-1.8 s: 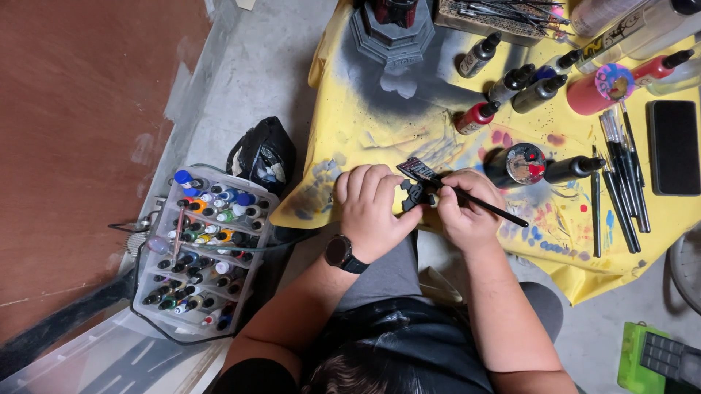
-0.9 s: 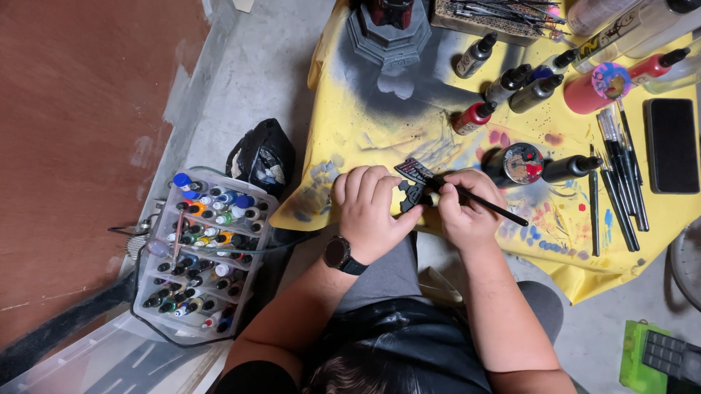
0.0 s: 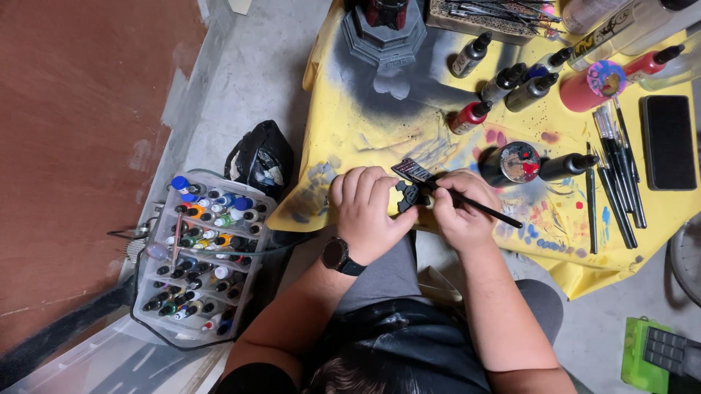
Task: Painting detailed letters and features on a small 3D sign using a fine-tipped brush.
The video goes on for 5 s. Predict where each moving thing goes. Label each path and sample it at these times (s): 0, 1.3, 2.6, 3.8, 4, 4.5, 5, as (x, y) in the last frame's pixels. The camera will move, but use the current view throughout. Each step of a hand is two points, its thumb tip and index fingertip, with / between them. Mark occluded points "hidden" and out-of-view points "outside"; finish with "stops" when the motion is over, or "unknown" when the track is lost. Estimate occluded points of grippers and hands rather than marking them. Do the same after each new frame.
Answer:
black fine-tipped paintbrush: (468, 201) (597, 231) (486, 192) stops
right hand: (439, 181)/(440, 183) (570, 209)/(567, 205) (456, 173)/(455, 175) stops

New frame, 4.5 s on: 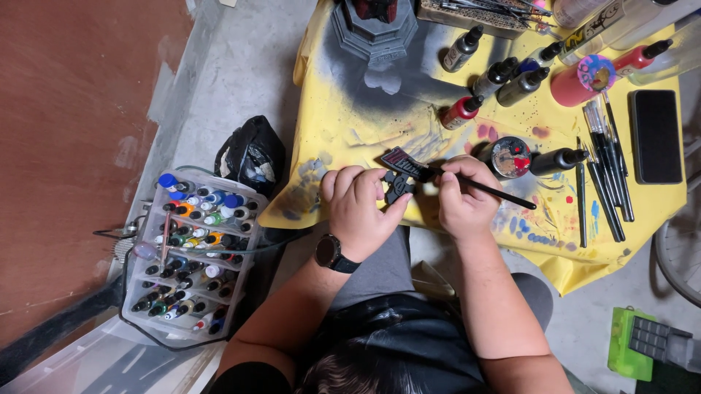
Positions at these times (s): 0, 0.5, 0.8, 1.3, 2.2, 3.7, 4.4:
black fine-tipped paintbrush: (475, 185) (476, 184) (473, 187) (468, 188) (589, 224) (470, 182) (467, 181)
right hand: (446, 169)/(445, 171) (449, 169)/(447, 170) (443, 171)/(442, 173) (439, 172)/(439, 174) (560, 203)/(559, 199) (442, 169)/(439, 169) (440, 169)/(436, 169)

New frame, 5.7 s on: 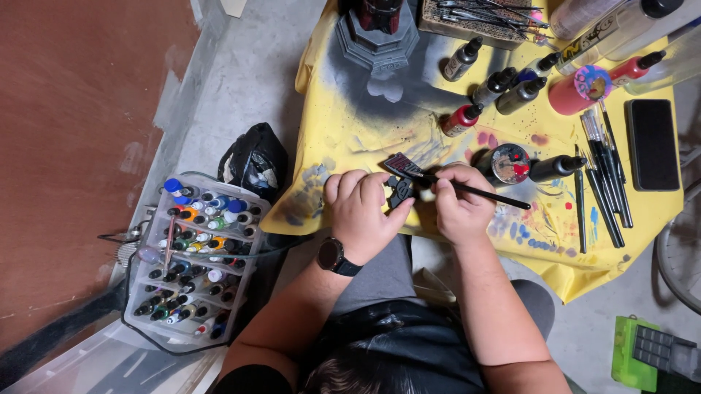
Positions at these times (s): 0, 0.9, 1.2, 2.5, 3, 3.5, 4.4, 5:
black fine-tipped paintbrush: (468, 189) (467, 188) (474, 185) (479, 190) (592, 225) (587, 219) (476, 201) (471, 198)
right hand: (441, 175)/(439, 176) (441, 174)/(438, 175) (450, 172)/(447, 173) (457, 175)/(455, 175) (564, 204)/(561, 200) (563, 194)/(562, 193) (446, 183)/(445, 186) (442, 182)/(441, 184)

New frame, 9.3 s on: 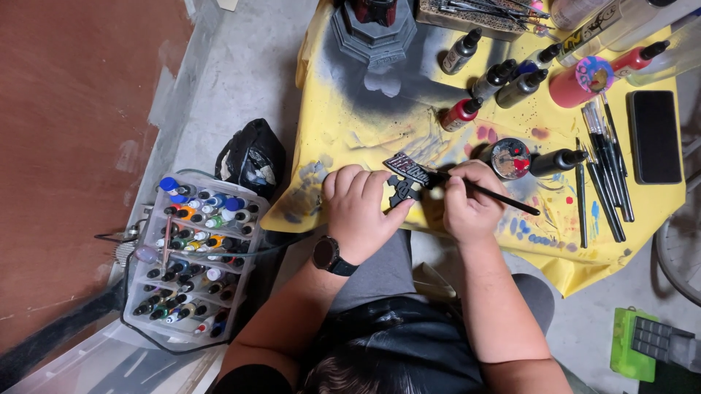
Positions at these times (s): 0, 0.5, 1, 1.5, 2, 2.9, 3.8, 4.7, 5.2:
black fine-tipped paintbrush: (479, 189) (474, 194) (473, 191) (473, 190) (478, 193) (586, 213) (478, 192) stops
right hand: (453, 173)/(450, 176) (447, 176)/(445, 178) (447, 175)/(445, 178) (449, 175)/(446, 177) (451, 174)/(448, 178) (566, 190)/(559, 193) (450, 170)/(449, 175) stops

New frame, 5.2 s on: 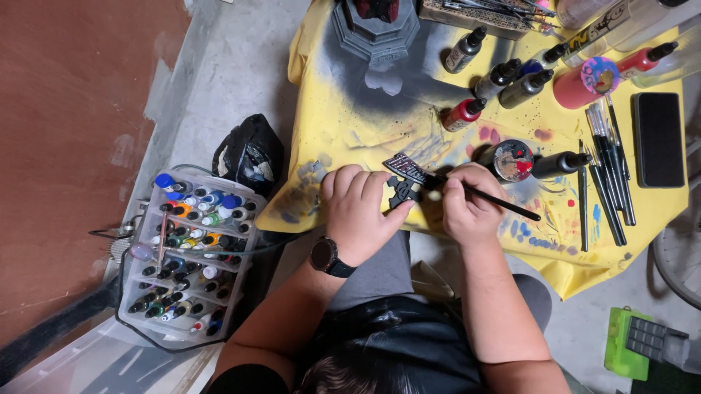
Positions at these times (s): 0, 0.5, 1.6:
black fine-tipped paintbrush: (479, 194) (471, 194) (495, 213)
right hand: (453, 172)/(450, 177) (442, 176)/(441, 179) (469, 193)/(462, 192)

